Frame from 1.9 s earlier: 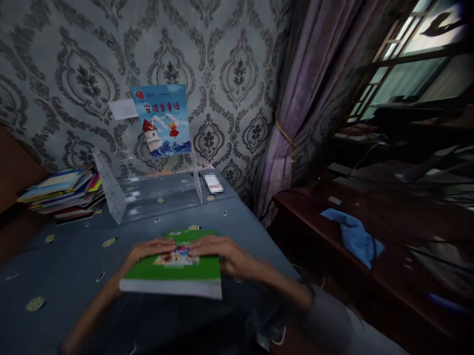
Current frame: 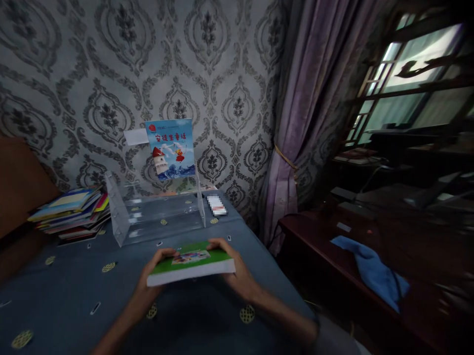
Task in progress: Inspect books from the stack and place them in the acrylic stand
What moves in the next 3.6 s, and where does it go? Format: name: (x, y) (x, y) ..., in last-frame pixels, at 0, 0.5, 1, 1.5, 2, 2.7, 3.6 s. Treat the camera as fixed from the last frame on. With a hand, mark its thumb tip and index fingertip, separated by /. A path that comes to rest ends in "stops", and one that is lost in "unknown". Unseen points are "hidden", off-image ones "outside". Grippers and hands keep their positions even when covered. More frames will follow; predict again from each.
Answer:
green Journey to the West book: (190, 262) (193, 246) (181, 212) (170, 156) (169, 157) (176, 167) (177, 168)
left hand: (175, 267)/(175, 254) (178, 251)/(174, 238) (172, 207)/(169, 205) (159, 151)/(156, 146) (159, 147)/(156, 147) (161, 155)/(164, 160) (160, 171)/(161, 170)
right hand: (212, 261)/(207, 242) (215, 245)/(209, 225) (205, 205)/(197, 191) (190, 152)/(185, 139) (189, 149)/(184, 140) (193, 157)/(191, 153) (193, 165)/(187, 158)

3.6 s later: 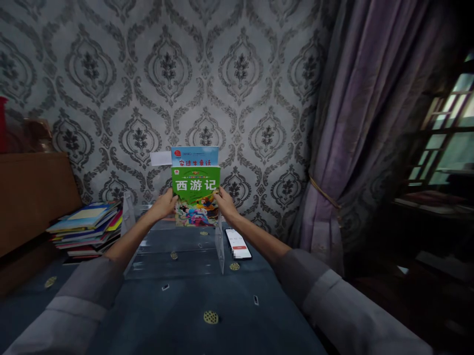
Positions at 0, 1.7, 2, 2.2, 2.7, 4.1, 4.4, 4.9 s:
thin blue book with cream panel: (81, 217) (81, 217) (81, 217) (81, 217) (87, 215) (60, 250) (29, 321) (34, 327)
left hand: (177, 197)/(179, 195) (176, 197)/(174, 190) (154, 218)/(156, 209) (116, 229)/(119, 225) (92, 227)/(94, 219) (42, 289)/(55, 282) outside (29, 310)/(29, 302)

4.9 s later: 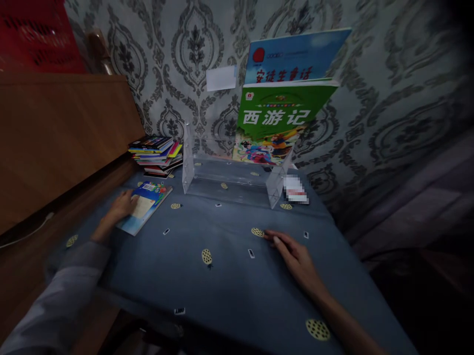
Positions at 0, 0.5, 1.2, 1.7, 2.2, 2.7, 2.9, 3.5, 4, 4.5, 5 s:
thin blue book with cream panel: (141, 206) (143, 214) (190, 241) (228, 246) (225, 243) (261, 237) (269, 241) (278, 247) (285, 249) (283, 249) (281, 248)
left hand: (137, 197)/(135, 194) (143, 202)/(143, 196) (191, 225)/(195, 214) (235, 227)/(239, 218) (201, 234)/(203, 222) (235, 225)/(237, 217) (252, 238)/(253, 228) (285, 274)/(291, 253) (288, 275)/(291, 254) (287, 274)/(290, 253) (285, 271)/(289, 253)
right hand: (272, 237)/(263, 234) (272, 238)/(261, 236) (271, 239)/(260, 236) (276, 238)/(266, 233) (281, 249)/(269, 239) (301, 244)/(289, 235) (310, 253)/(294, 243) (323, 269)/(305, 254) (329, 277)/(311, 261) (328, 278)/(310, 262) (326, 279)/(312, 272)

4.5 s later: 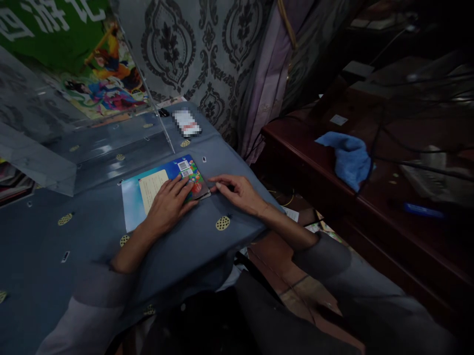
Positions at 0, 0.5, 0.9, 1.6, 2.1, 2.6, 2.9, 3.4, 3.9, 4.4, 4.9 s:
right hand: (215, 185)/(206, 181) (215, 186)/(209, 188) (215, 195)/(212, 201) (214, 200)/(207, 201) (214, 201)/(208, 201) (217, 199)/(206, 200) (217, 202)/(206, 202) (220, 199)/(208, 196) (221, 198)/(208, 199) stops

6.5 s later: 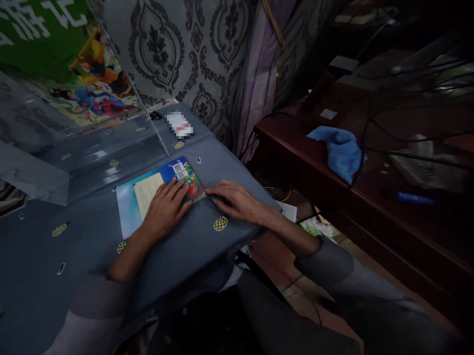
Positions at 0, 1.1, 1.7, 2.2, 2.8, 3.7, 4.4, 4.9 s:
thin blue book with cream panel: (157, 195) (157, 195) (156, 195) (157, 195) (157, 194) (161, 194) (164, 217) (169, 213)
left hand: (191, 202)/(191, 186) (191, 201)/(192, 186) (191, 201)/(191, 187) (191, 202)/(191, 186) (191, 202)/(190, 186) (155, 189)/(154, 177) (144, 209)/(139, 202) (175, 234)/(168, 212)
right hand: (213, 200)/(202, 195) (214, 199)/(202, 198) (214, 200)/(200, 201) (215, 198)/(201, 197) (213, 204)/(202, 199) (198, 220)/(195, 202) (181, 195)/(177, 176) (180, 186)/(172, 172)

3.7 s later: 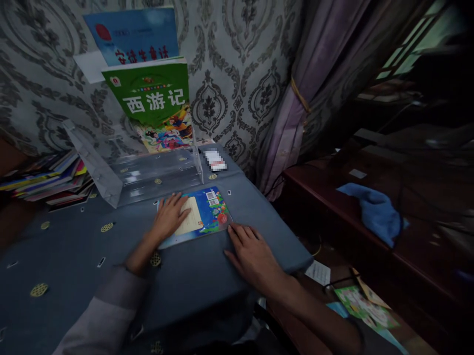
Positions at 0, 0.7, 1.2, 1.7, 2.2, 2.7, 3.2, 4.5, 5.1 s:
thin blue book with cream panel: (193, 215) (193, 237) (198, 234) (201, 220) (203, 216) stops
left hand: (189, 209)/(189, 199) (178, 224)/(173, 218) (202, 255)/(198, 232) (218, 255)/(217, 229) (223, 242)/(219, 221) (224, 242)/(219, 223) (209, 216)/(210, 204) (224, 228)/(223, 211) (225, 242)/(225, 229)
right hand: (225, 248)/(224, 229) (212, 220)/(210, 202) (211, 211)/(205, 197) (210, 199)/(204, 189) (209, 191)/(202, 181) (207, 193)/(204, 181) (209, 192)/(204, 181) (230, 243)/(222, 216) (238, 248)/(227, 228)

